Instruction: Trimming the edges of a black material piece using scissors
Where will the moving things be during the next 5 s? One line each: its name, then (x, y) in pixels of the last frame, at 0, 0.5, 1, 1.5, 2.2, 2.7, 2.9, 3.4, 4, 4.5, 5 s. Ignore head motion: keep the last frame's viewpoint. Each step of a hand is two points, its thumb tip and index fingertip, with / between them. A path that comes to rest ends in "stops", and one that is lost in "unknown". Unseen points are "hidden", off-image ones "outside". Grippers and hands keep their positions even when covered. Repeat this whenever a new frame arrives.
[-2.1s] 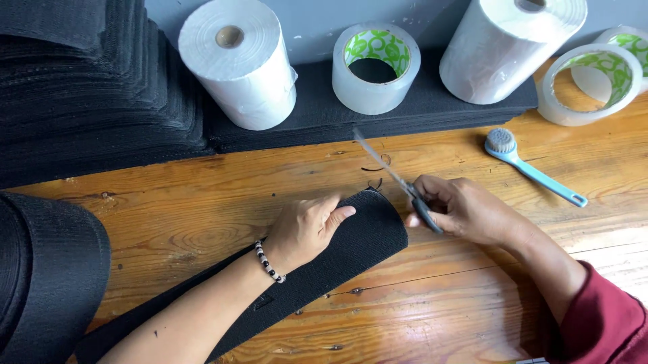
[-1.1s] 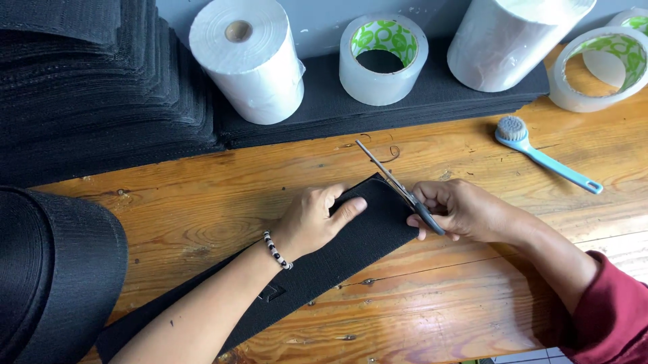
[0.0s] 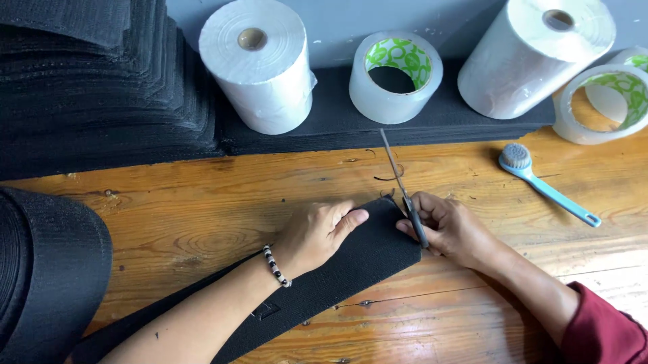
black-handled scissors: (406, 197) (419, 201) (433, 212) (432, 223) (422, 224) (421, 227) (421, 228) (416, 191) (414, 193) (412, 198) (423, 226)
left hand: (364, 212)/(344, 229) (367, 206)/(338, 230) (363, 212)/(339, 225) (362, 212)/(336, 226) (361, 211)/(337, 225) (361, 212)/(337, 226) (362, 212)/(338, 226) (362, 208)/(337, 231) (364, 207)/(376, 205) (360, 209)/(383, 205) (358, 209)/(381, 207)
right hand: (400, 227)/(411, 228) (419, 232)/(429, 228) (444, 243)/(449, 246) (439, 260)/(457, 251) (429, 265)/(433, 255) (437, 259)/(435, 262) (425, 264)/(436, 260) (409, 227)/(416, 227) (406, 229)/(416, 230) (411, 236)/(419, 234) (432, 258)/(432, 260)

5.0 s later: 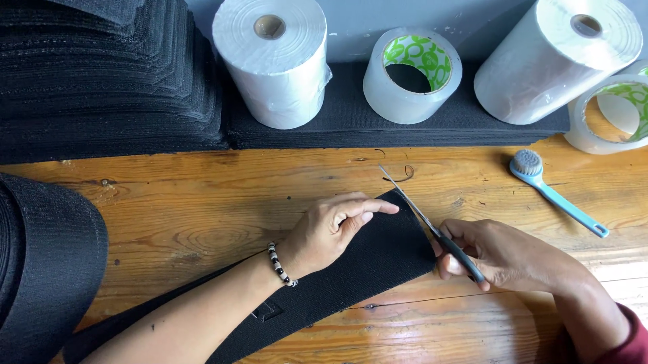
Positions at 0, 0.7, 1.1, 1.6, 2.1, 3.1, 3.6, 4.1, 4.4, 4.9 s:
right hand: (442, 264)/(442, 265) (440, 269)/(448, 271) (435, 265)/(454, 269) (431, 267)/(454, 264) (431, 264)/(451, 265) (427, 261)/(451, 272) (424, 259)/(449, 275) (423, 258)/(446, 270) stops

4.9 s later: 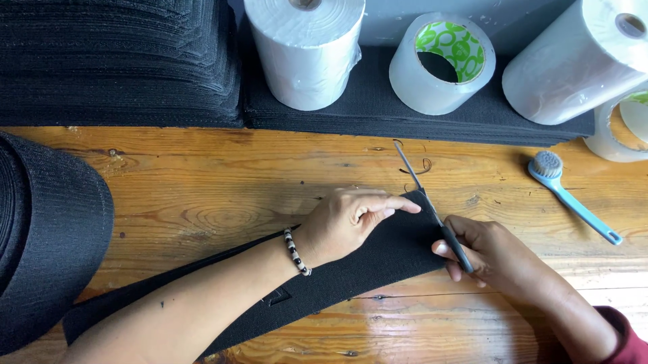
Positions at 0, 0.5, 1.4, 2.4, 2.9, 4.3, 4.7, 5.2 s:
black-handled scissors: (437, 216) (446, 195) (445, 219) (447, 219) (453, 219) (450, 221) stops
right hand: (433, 248)/(455, 261) (439, 226)/(453, 236) (450, 258)/(457, 249) (448, 255)/(469, 250) (464, 257)/(469, 255) (451, 257)/(474, 249) (451, 254)/(483, 260) (460, 265)/(468, 260)

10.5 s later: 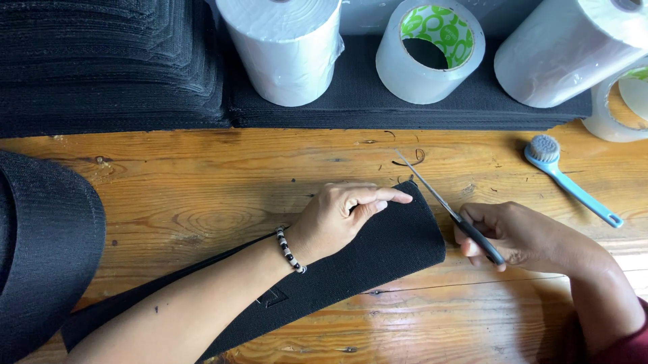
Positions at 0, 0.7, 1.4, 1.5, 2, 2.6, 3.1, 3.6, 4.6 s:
black-handled scissors: (454, 214) (448, 217) (447, 215) (447, 216) (448, 214) (447, 213) (449, 212) (458, 182) (438, 187)
left hand: (387, 202)/(408, 198) (387, 203)/(408, 199) (386, 204)/(408, 199) (387, 203)/(408, 199) (386, 205)/(406, 198) (386, 207)/(408, 201) (386, 207)/(408, 200) (384, 204)/(407, 201) (386, 201)/(398, 187)
right hand: (472, 251)/(472, 253) (465, 259)/(467, 254) (448, 254)/(473, 245) (447, 254)/(474, 244) (451, 250)/(481, 239) (459, 248)/(466, 247) (461, 245)/(469, 247) (452, 215)/(466, 220) (428, 222)/(439, 218)

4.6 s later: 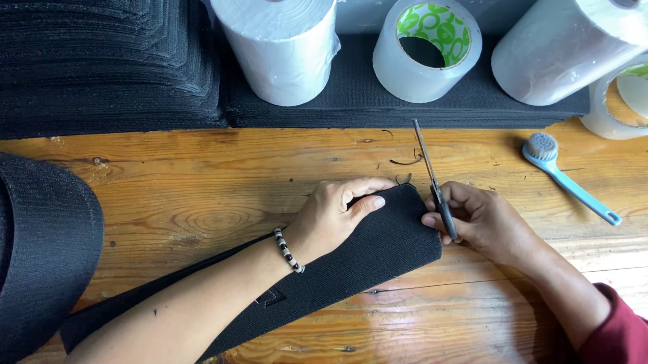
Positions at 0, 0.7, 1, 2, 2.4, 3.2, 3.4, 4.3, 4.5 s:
black-handled scissors: (435, 186) (434, 187) (438, 195) (445, 214) (442, 210) (433, 186) (431, 184) (434, 195) (444, 206)
left hand: (383, 201)/(395, 186) (386, 198)/(388, 199) (385, 199)/(388, 192) (385, 197)/(387, 198) (384, 198)/(387, 200) (387, 197)/(392, 195) (389, 194)/(391, 183) (387, 191)/(412, 193) (385, 188)/(411, 192)
right hand: (426, 221)/(437, 218) (427, 224)/(439, 220) (441, 234)/(443, 229) (448, 245)/(456, 244) (447, 244)/(467, 237) (427, 221)/(454, 227) (427, 220)/(437, 222) (436, 228)/(443, 234) (444, 236)/(454, 244)

